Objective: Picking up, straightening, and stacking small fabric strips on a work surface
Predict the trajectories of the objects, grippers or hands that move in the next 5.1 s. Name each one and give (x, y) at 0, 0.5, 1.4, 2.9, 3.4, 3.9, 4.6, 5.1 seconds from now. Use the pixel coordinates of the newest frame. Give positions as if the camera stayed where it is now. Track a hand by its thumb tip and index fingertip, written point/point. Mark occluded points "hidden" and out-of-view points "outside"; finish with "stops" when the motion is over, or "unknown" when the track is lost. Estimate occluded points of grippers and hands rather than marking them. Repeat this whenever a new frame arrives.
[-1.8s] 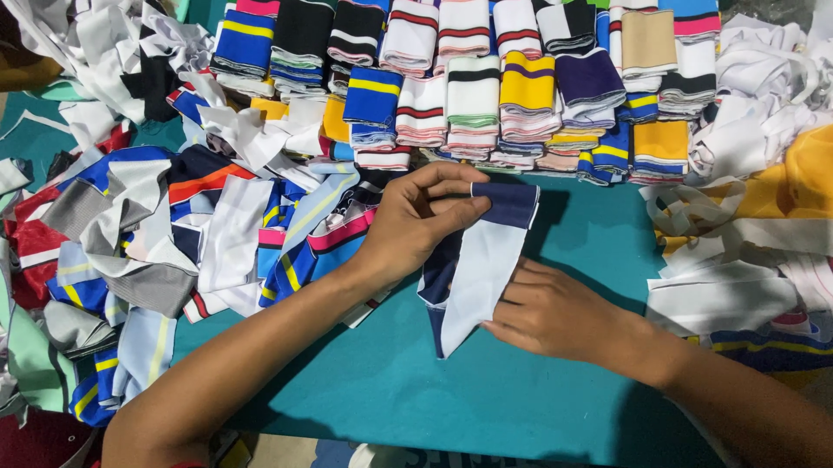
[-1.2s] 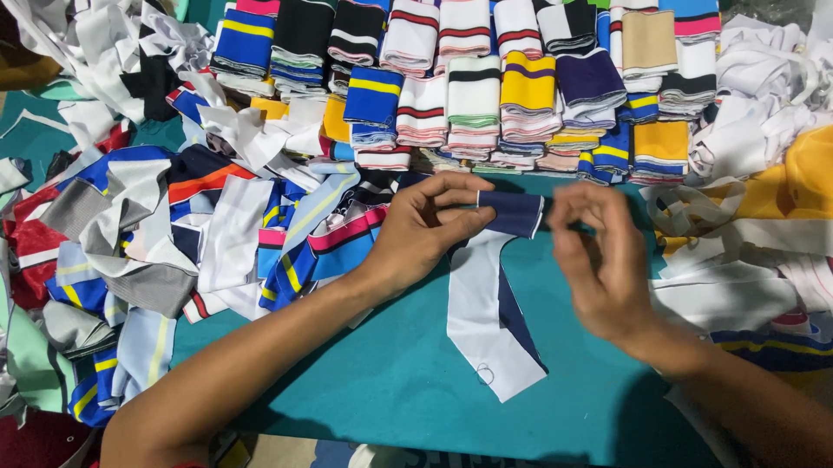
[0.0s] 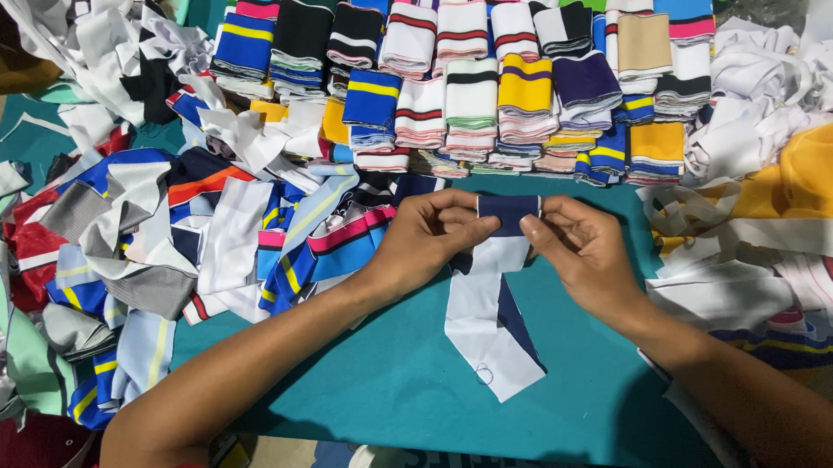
left hand: (489, 226)/(491, 210) (486, 225)/(489, 211) (483, 212)/(502, 196) (495, 234)/(496, 207) (477, 234)/(491, 222) (493, 233)/(498, 215) (491, 229)/(491, 209) (480, 221)/(501, 212)
right hand: (523, 221)/(516, 218) (523, 219)/(517, 209) (541, 229)/(521, 220) (525, 224)/(516, 208) (537, 227)/(528, 218) (524, 228)/(521, 212) (515, 228)/(507, 209) (546, 222)/(528, 213)

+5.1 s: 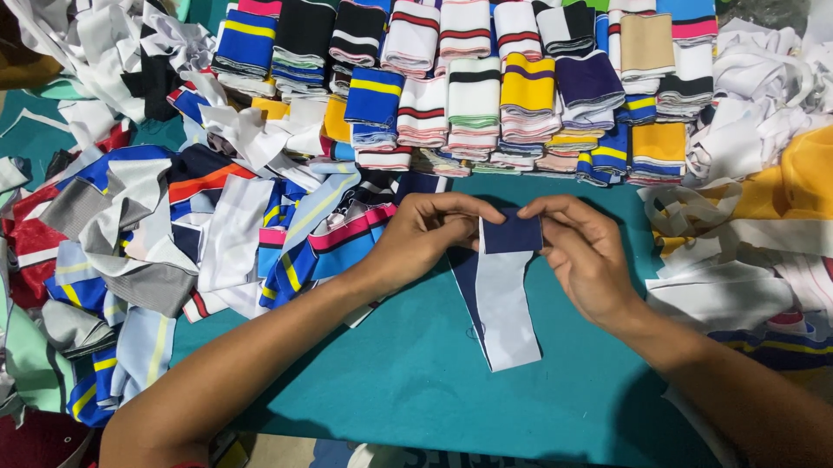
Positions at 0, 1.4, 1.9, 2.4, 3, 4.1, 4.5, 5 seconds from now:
left hand: (481, 220)/(503, 211) (489, 227)/(502, 207) (495, 236)/(502, 213) (504, 243)/(508, 209) (478, 226)/(499, 205) (494, 236)/(500, 215) (491, 236)/(499, 203) (497, 230)/(504, 201)
right hand: (547, 222)/(529, 213) (531, 221)/(517, 207) (531, 226)/(523, 188) (518, 226)/(511, 213) (544, 225)/(520, 208) (516, 228)/(507, 215) (524, 225)/(517, 205) (529, 228)/(517, 205)

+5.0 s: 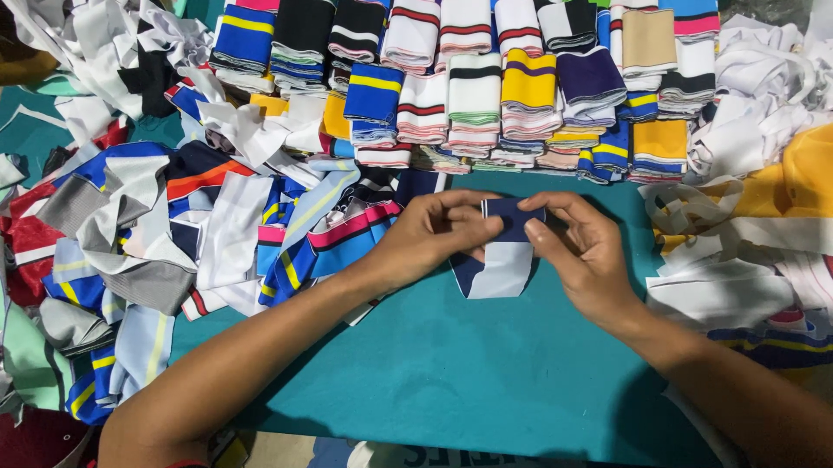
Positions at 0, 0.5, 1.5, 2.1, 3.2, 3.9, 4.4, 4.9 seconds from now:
navy and white fabric strip: (506, 243) (507, 240) (505, 240) (506, 238) (506, 225) (511, 231) (511, 223) (507, 220)
right hand: (530, 226)/(518, 202) (518, 225)/(506, 208) (547, 222)/(522, 207) (526, 225)/(516, 207) (513, 229)/(505, 205) (524, 220)/(514, 204) (518, 224)/(511, 209) (523, 230)/(518, 202)

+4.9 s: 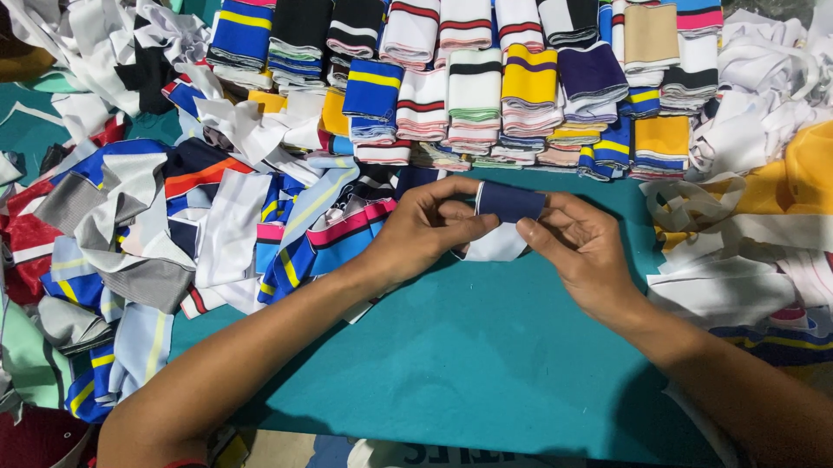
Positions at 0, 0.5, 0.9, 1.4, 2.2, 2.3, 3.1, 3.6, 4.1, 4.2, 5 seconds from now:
navy and white fabric strip: (506, 218) (505, 230) (506, 219) (482, 199) (476, 190) (469, 186) (511, 222) (506, 223) (499, 204) (499, 202) (503, 229)
left hand: (493, 226)/(499, 192) (491, 216)/(506, 185) (491, 219)/(497, 202) (467, 187)/(466, 174) (464, 178)/(462, 168) (454, 171)/(454, 163) (496, 228)/(496, 214) (491, 224)/(491, 208) (485, 196)/(490, 176) (487, 192)/(489, 173) (491, 210)/(489, 198)
right hand: (523, 229)/(518, 200) (524, 234)/(521, 205) (509, 272)/(534, 174) (491, 282)/(475, 288) (530, 218)/(520, 239) (552, 201)/(541, 219) (531, 219)/(516, 210) (509, 235)/(506, 211) (491, 276)/(478, 252) (498, 265)/(482, 240) (532, 226)/(518, 194)

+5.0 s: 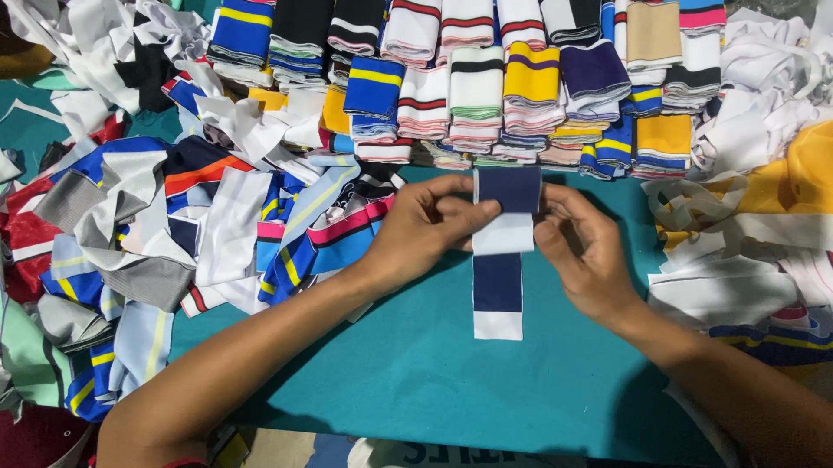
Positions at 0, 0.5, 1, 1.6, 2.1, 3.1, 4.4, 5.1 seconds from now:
navy and white fabric strip: (505, 227) (505, 235) (512, 228) (524, 220) (517, 225) (506, 245) (512, 233) (510, 241)
left hand: (493, 209)/(491, 196) (492, 208)/(497, 204) (472, 180)/(481, 187) (483, 201)/(473, 188) (509, 227)/(505, 198) (475, 210)/(505, 197) (498, 226)/(503, 205) (494, 225)/(504, 193)
right hand: (534, 225)/(520, 193) (525, 213)/(514, 206) (538, 208)/(526, 198) (553, 202)/(540, 194) (537, 211)/(526, 202) (555, 222)/(529, 207) (526, 219)/(520, 196) (525, 225)/(523, 199)

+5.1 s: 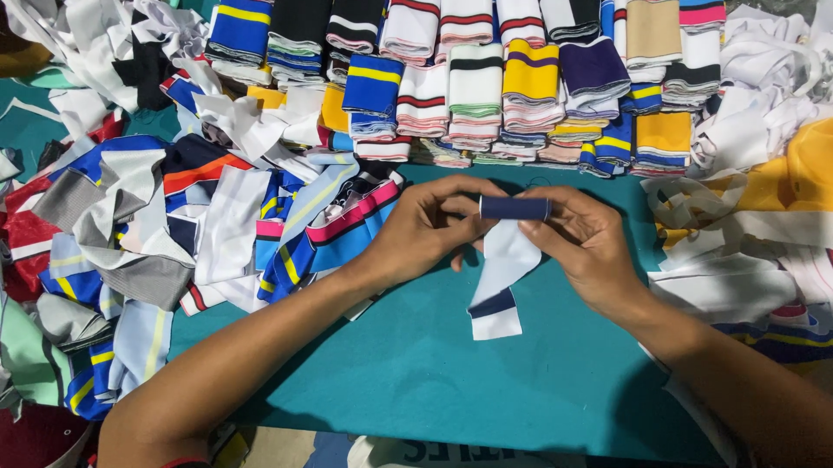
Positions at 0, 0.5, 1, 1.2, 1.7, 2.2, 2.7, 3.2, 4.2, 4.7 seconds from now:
navy and white fabric strip: (509, 239) (510, 242) (510, 215) (501, 205) (505, 213) (514, 216) (515, 221) (517, 222) (506, 229) (510, 232)
left hand: (492, 223)/(502, 191) (472, 209)/(502, 178) (495, 201)/(495, 180) (481, 186)/(483, 168) (495, 205)/(499, 192) (501, 230)/(504, 203) (499, 222)/(508, 209) (499, 223)/(507, 201) (486, 215)/(497, 189) (472, 204)/(500, 174)
right hand: (524, 223)/(522, 197) (549, 216)/(526, 198) (500, 277)/(508, 222) (492, 265)/(488, 251) (551, 217)/(537, 167) (531, 229)/(532, 164) (530, 218)/(525, 190) (536, 214)/(526, 189) (528, 221)/(523, 196) (552, 216)/(527, 203)

